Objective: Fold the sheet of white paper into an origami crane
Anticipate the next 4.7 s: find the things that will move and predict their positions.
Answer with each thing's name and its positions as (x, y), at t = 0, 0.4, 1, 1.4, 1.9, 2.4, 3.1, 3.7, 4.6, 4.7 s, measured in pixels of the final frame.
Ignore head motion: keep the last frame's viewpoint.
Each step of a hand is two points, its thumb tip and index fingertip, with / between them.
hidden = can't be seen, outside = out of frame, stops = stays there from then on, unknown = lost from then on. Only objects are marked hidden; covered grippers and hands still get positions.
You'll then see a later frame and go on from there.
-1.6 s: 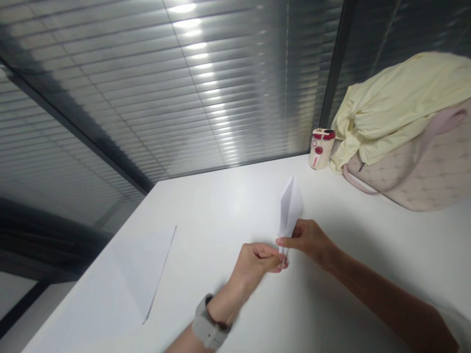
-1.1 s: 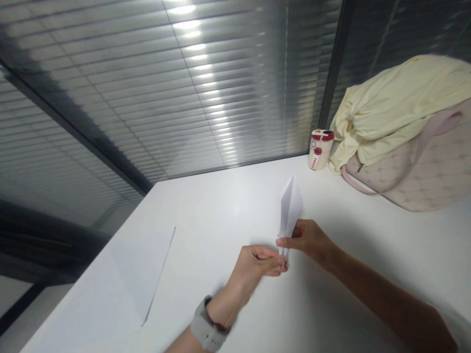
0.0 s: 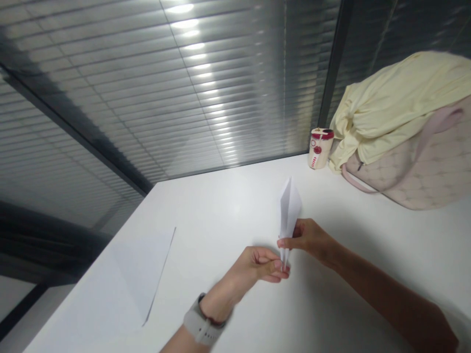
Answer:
folded white origami paper: (288, 223) (290, 220) (290, 219) (291, 219) (291, 218) (287, 216) (289, 216) (289, 217) (273, 226) (269, 227)
left hand: (285, 263)/(287, 268) (283, 261)/(285, 261) (284, 260)/(286, 266) (285, 264)/(287, 267) (284, 264)/(285, 269) (283, 258)/(288, 264) (287, 262)/(286, 264) (288, 259)/(285, 264) (289, 262)/(287, 263) (288, 262)/(283, 254)
right hand: (277, 245)/(280, 241) (277, 240)/(280, 236) (279, 238)/(282, 237) (279, 242)/(282, 238) (280, 247)/(285, 240) (278, 239)/(283, 236) (278, 238)/(282, 235) (278, 238)/(282, 236) (271, 252)/(275, 246) (273, 249)/(280, 249)

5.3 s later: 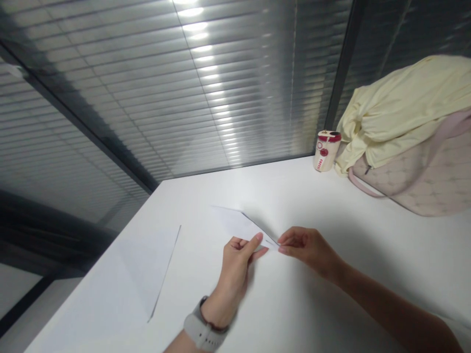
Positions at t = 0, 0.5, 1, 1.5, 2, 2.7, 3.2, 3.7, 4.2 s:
folded white origami paper: (245, 227) (241, 234) stops
left hand: (264, 235)/(250, 246) (271, 239)/(275, 244) (271, 240)/(276, 244) (271, 240)/(276, 240) (270, 238)/(276, 241) (268, 238)/(273, 249) (267, 238)/(272, 248) (265, 237)/(271, 247) (264, 238)/(271, 244)
right hand: (278, 250)/(280, 247) (281, 245)/(284, 248) (282, 242)/(283, 247) (280, 246)/(285, 249) (281, 242)/(280, 234) (279, 243)/(287, 248) (284, 234)/(283, 252) (282, 245)/(281, 249) (282, 243)/(286, 250)

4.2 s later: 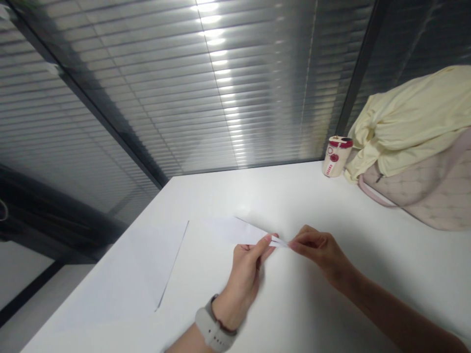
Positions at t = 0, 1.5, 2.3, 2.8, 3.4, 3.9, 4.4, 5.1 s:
folded white origami paper: (246, 232) (248, 231) (263, 238) (286, 251) (288, 248) (292, 249) (291, 249) (295, 261)
left hand: (272, 237)/(278, 244) (272, 236)/(274, 245) (288, 252)/(287, 255) (300, 263)/(301, 278) (293, 259)/(298, 275) (292, 257)/(293, 282) (289, 252)/(296, 263) (286, 253)/(293, 266)
right hand: (290, 244)/(293, 251) (288, 245)/(289, 254) (294, 241)/(286, 237) (287, 247)/(284, 239) (290, 252)/(288, 250) (290, 258)/(287, 256) (292, 259)/(284, 254) (296, 266)/(287, 272)

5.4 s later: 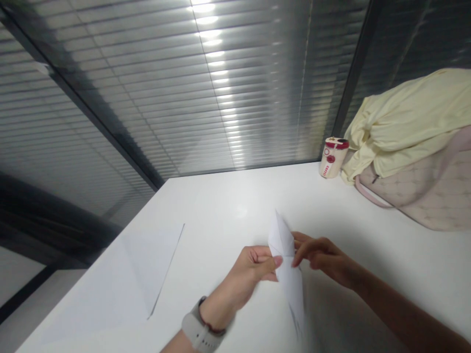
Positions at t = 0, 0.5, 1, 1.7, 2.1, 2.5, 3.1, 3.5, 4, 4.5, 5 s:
folded white origami paper: (287, 263) (283, 258) (285, 258) (293, 275) (297, 247) (287, 256) (288, 258) (289, 260) (288, 259) (287, 258) (286, 238)
left hand: (285, 259)/(292, 265) (284, 257)/(290, 260) (289, 257)/(291, 259) (284, 276)/(281, 272) (278, 251)/(254, 229) (283, 248)/(274, 259) (283, 250)/(273, 261) (284, 250)/(272, 260) (287, 256)/(272, 271) (287, 253)/(278, 267) (285, 251)/(275, 243)
right hand: (301, 260)/(295, 267) (285, 255)/(289, 258) (285, 256)/(292, 262) (302, 248)/(299, 216) (291, 236)/(297, 247) (283, 245)/(297, 259) (282, 246)/(299, 259) (283, 247)/(302, 260) (282, 248)/(300, 259) (282, 248)/(295, 259) (291, 243)/(300, 255)

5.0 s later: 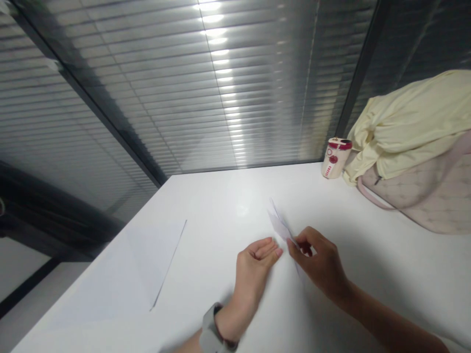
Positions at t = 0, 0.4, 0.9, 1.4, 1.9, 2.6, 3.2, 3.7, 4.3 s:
folded white origami paper: (286, 236) (273, 243) (284, 260) (285, 234) (281, 231) (279, 230) (281, 233) (280, 236) (279, 236)
left hand: (285, 249)/(275, 240) (266, 234)/(266, 252) (277, 244)/(286, 244) (283, 254)/(278, 234) (281, 250)/(277, 250) (280, 243)/(274, 249) (284, 246)/(279, 240) (281, 245)/(282, 254) (290, 255)/(282, 261)
right hand: (290, 241)/(299, 253) (285, 257)/(272, 246) (290, 257)/(284, 260) (294, 243)/(291, 241) (288, 247)/(290, 251) (282, 241)/(289, 240) (286, 244)/(288, 231) (286, 241)/(288, 247) (284, 239)/(287, 247)

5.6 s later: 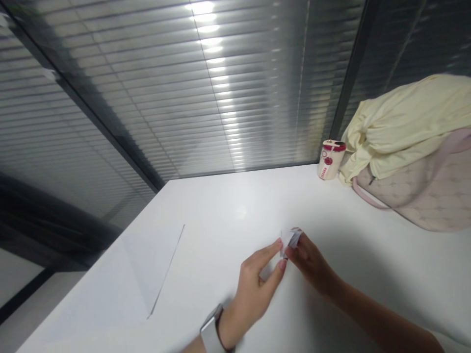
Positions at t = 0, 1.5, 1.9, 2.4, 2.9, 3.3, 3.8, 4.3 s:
folded white origami paper: (289, 240) (280, 271) (281, 272) (272, 242) (282, 252) (282, 247) (277, 241) (275, 242)
left hand: (283, 261)/(287, 245) (278, 257)/(286, 272) (280, 258)/(290, 271) (269, 247)/(273, 238) (280, 255)/(283, 245) (272, 249)/(276, 241) (263, 238)/(265, 238) (267, 239)/(268, 236)
right hand: (285, 248)/(284, 248) (291, 260)/(292, 235) (291, 259)/(295, 242) (284, 252)/(292, 257) (282, 255)/(286, 257) (283, 251)/(284, 252) (290, 233)/(289, 233) (285, 240)/(284, 236)

